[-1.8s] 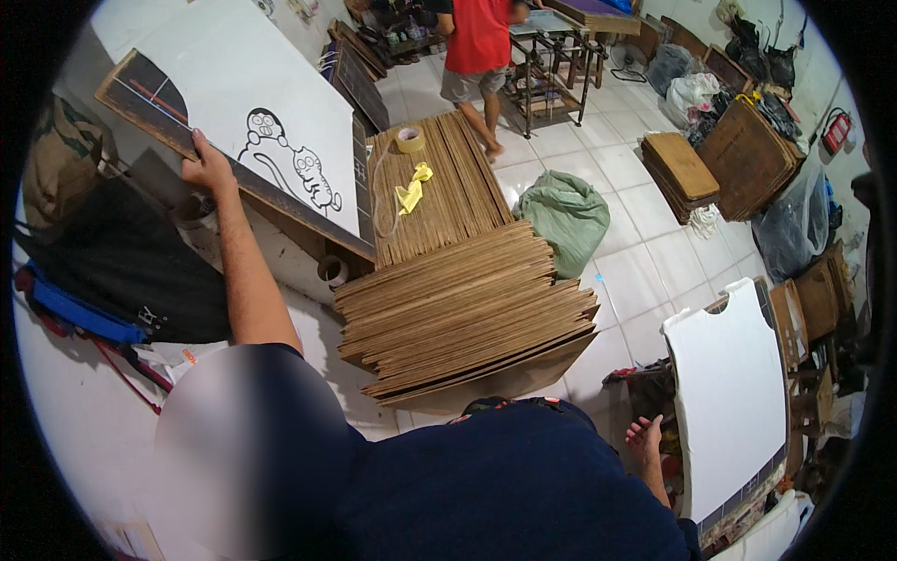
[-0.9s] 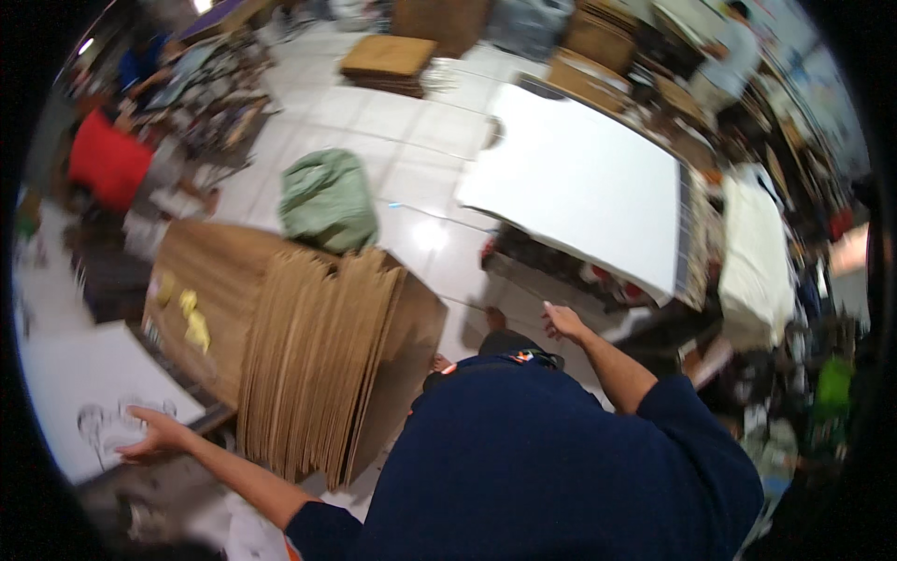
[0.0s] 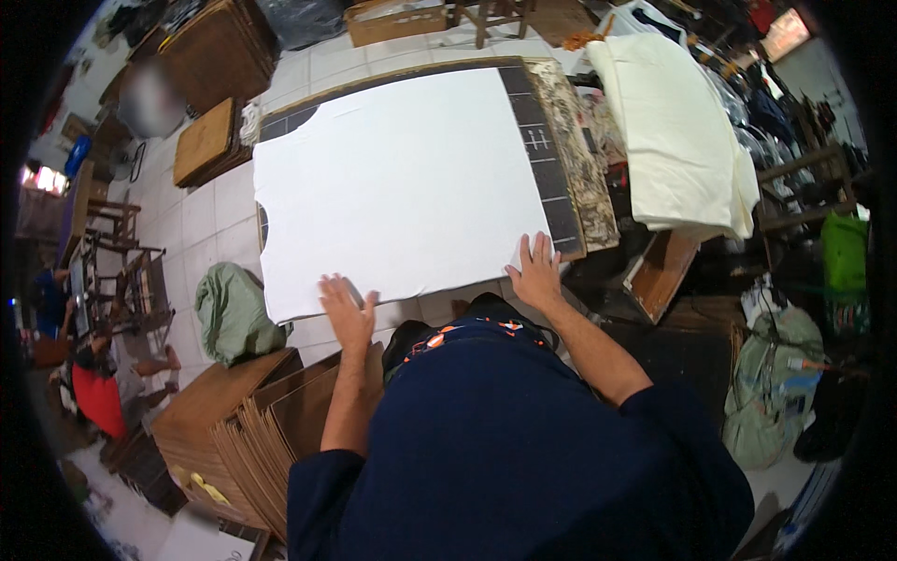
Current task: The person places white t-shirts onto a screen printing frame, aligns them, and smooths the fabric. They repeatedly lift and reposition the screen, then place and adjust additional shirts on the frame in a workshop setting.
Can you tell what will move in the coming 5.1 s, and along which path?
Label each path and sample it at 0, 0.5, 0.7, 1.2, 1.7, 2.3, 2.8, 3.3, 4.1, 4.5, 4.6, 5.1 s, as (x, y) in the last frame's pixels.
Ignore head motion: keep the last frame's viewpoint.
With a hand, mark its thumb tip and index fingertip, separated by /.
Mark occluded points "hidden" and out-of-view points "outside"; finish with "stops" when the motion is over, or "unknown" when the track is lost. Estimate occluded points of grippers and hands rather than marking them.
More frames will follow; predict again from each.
wooden board with black grid face: (320, 404) (320, 404) (320, 404) (331, 443) (187, 361) (187, 146) (314, 113) (222, 172) (341, 206) (413, 188) (413, 189) (391, 188)
left hand: (366, 293)/(330, 277) (337, 411)/(307, 424) (331, 446)/(302, 461) (341, 451)/(328, 452) (182, 371)/(174, 355) (134, 243)/(112, 265) (218, 283)/(228, 257) (170, 398)/(170, 365) (255, 367)/(259, 340) (313, 320)/(329, 311) (327, 314)/(344, 311) (287, 311)/(275, 317)
right hand: (510, 268)/(529, 237) (526, 271)/(532, 233) (529, 265)/(534, 228) (517, 255)/(528, 232) (275, 394)/(265, 360) (311, 141)/(303, 131) (538, 208)/(525, 169) (407, 206)/(411, 198) (491, 213)/(506, 204) (553, 215)/(568, 210) (556, 214)/(573, 209) (571, 202)/(588, 197)

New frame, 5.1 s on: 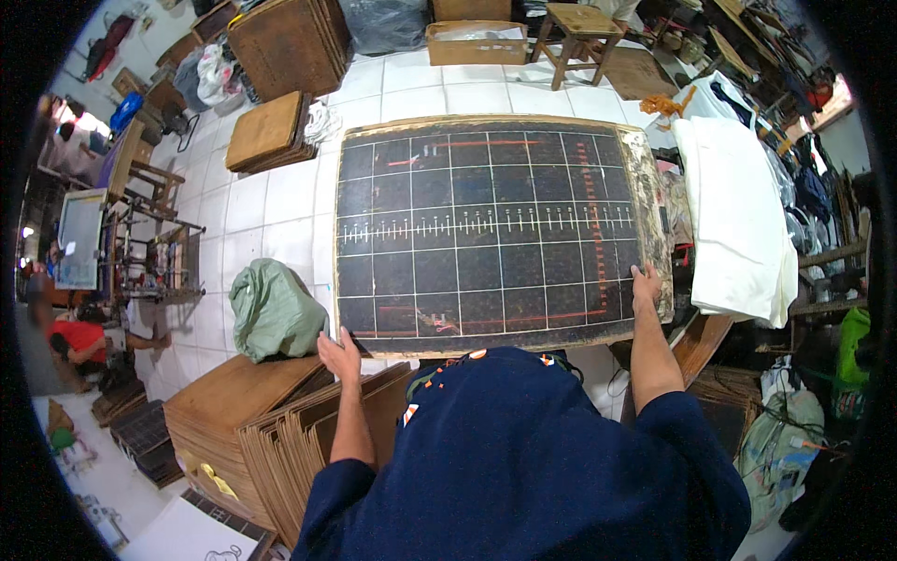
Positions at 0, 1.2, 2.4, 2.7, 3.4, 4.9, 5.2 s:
plain white t-shirt: (736, 217) (736, 217) (718, 224) (722, 223) (713, 218) (678, 131) (571, 90)
off-white t-shirt: hidden hidden hidden hidden hidden (742, 297) (651, 271)
left hand: (345, 330)/(330, 333) (347, 304)/(317, 301) (622, 270)/(613, 249) (673, 273)/(665, 272) (694, 271)/(689, 280) outside outside
right hand: (633, 268)/(648, 264) (664, 306)/(665, 303) (704, 291)/(706, 287) (724, 279)/(725, 274) (776, 267)/(774, 266) unknown

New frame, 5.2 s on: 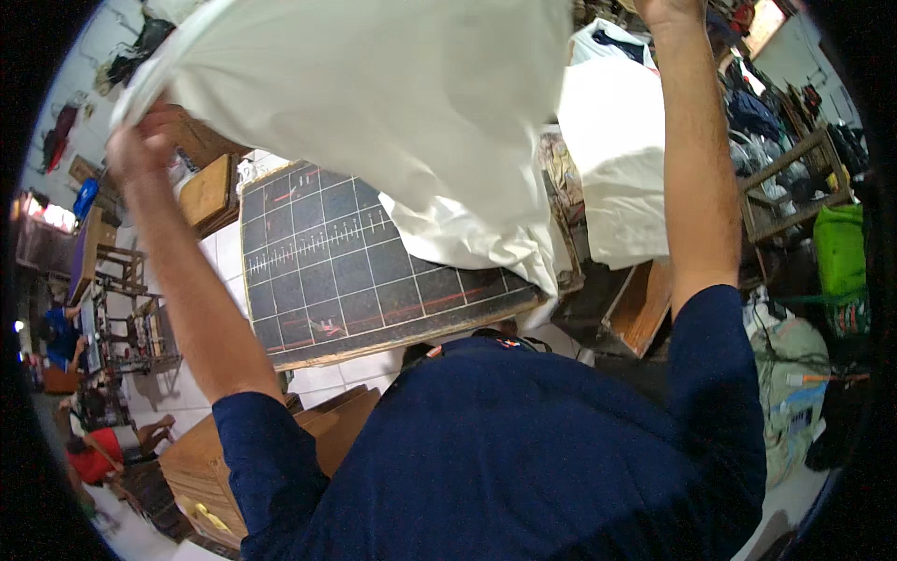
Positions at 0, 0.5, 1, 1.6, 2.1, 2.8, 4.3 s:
plain white t-shirt: (385, 91) (307, 191) (321, 220) (339, 209) (321, 233) (357, 278) (367, 203)
off-white t-shirt: (476, 236) (488, 185) (645, 128) (627, 137) stops
left hand: (129, 108)/(139, 92) (182, 272)/(189, 254) (248, 335)/(252, 320) (330, 293)/(338, 283) (313, 299)/(345, 285) (251, 280)/(265, 271) (287, 276)/(291, 275)
right hand: outside (485, 260)/(499, 225) (742, 130)/(751, 129) (478, 232)/(459, 264) (335, 312)/(334, 302) (484, 312)/(482, 281) (504, 180)/(502, 186)

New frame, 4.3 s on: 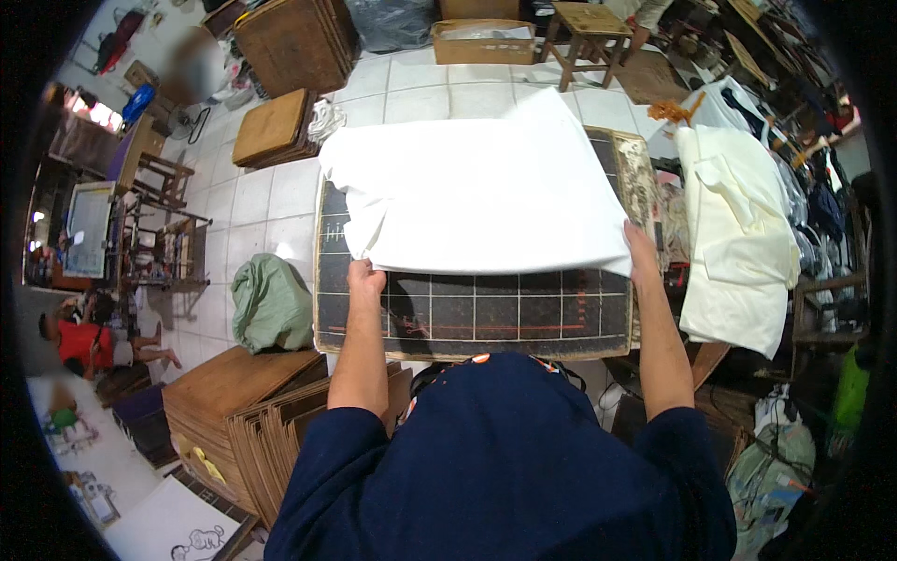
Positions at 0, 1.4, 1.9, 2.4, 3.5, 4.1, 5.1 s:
plain white t-shirt: (476, 196) (468, 172) (468, 199) (476, 209) (476, 183) (481, 196) (469, 195)
left hand: (363, 247)/(366, 246) (326, 190)/(322, 192) (315, 246)/(316, 249) (312, 260)/(313, 262) (296, 203)/(304, 203) (295, 230)/(298, 230) (300, 234)/(298, 240)
right hand: (624, 222)/(617, 225) (618, 184)/(620, 190) (618, 238)/(620, 241) (612, 267)/(614, 269) (604, 196)/(603, 199) (594, 215)/(603, 210) (600, 239)/(608, 241)

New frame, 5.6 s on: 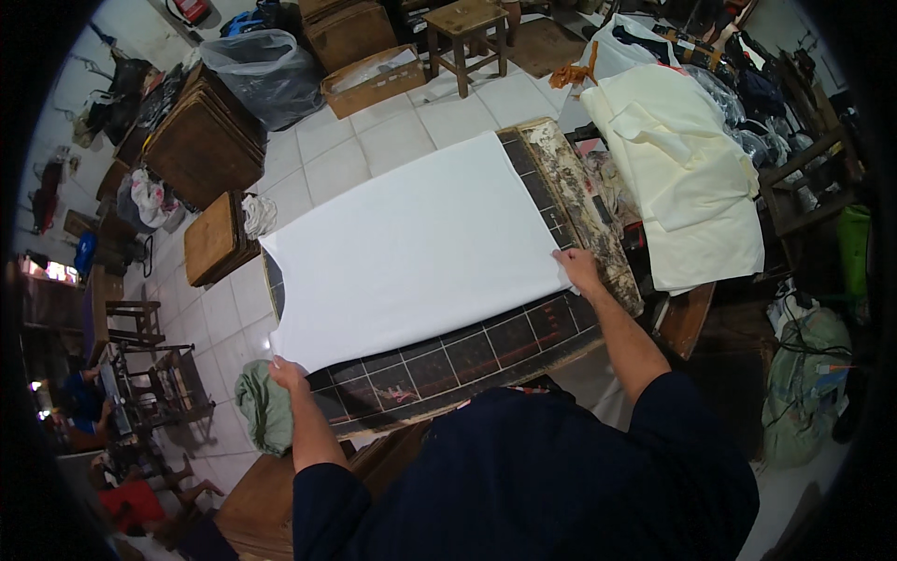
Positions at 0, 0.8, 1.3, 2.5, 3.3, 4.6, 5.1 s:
plain white t-shirt: (413, 259) (417, 279) (417, 289) (415, 294) (420, 290) (415, 291) (413, 293)
left hand: (273, 354)/(273, 359) (284, 398)/(288, 398) (284, 409)/(289, 409) (291, 418)/(295, 421) (325, 415)/(330, 428) (406, 402)/(405, 404) (405, 404)/(403, 406)
right hand: (554, 253)/(559, 261) (563, 305)/(569, 309) (563, 323)/(569, 327) (571, 332)/(578, 336) (570, 335)/(578, 338) (565, 314)/(573, 322) (564, 319)/(572, 329)

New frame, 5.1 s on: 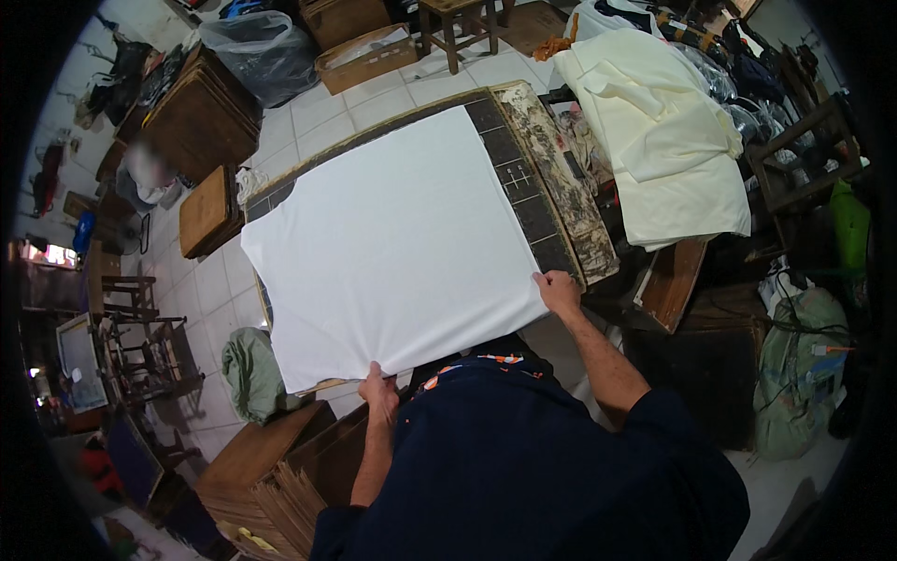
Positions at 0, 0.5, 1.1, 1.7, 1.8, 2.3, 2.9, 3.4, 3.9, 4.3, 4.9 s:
left hand: (373, 360)/(372, 363) (386, 366)/(387, 369) (398, 373)/(396, 373) (398, 381)/(398, 386) (392, 390)/(393, 393) (329, 421)/(327, 426) (284, 333)/(274, 334) (291, 311)/(282, 310) (312, 307)/(299, 301) (329, 308)/(309, 296) (328, 308)/(306, 296)
right hand: (535, 275)/(544, 287) (542, 296)/(555, 303) (552, 313)/(553, 316) (525, 291)/(534, 300) (499, 262)/(505, 255) (472, 200)/(479, 168) (381, 181)/(367, 160) (412, 157)/(398, 137) (364, 203)/(344, 189) (341, 205)/(325, 186) (333, 196)/(330, 168)

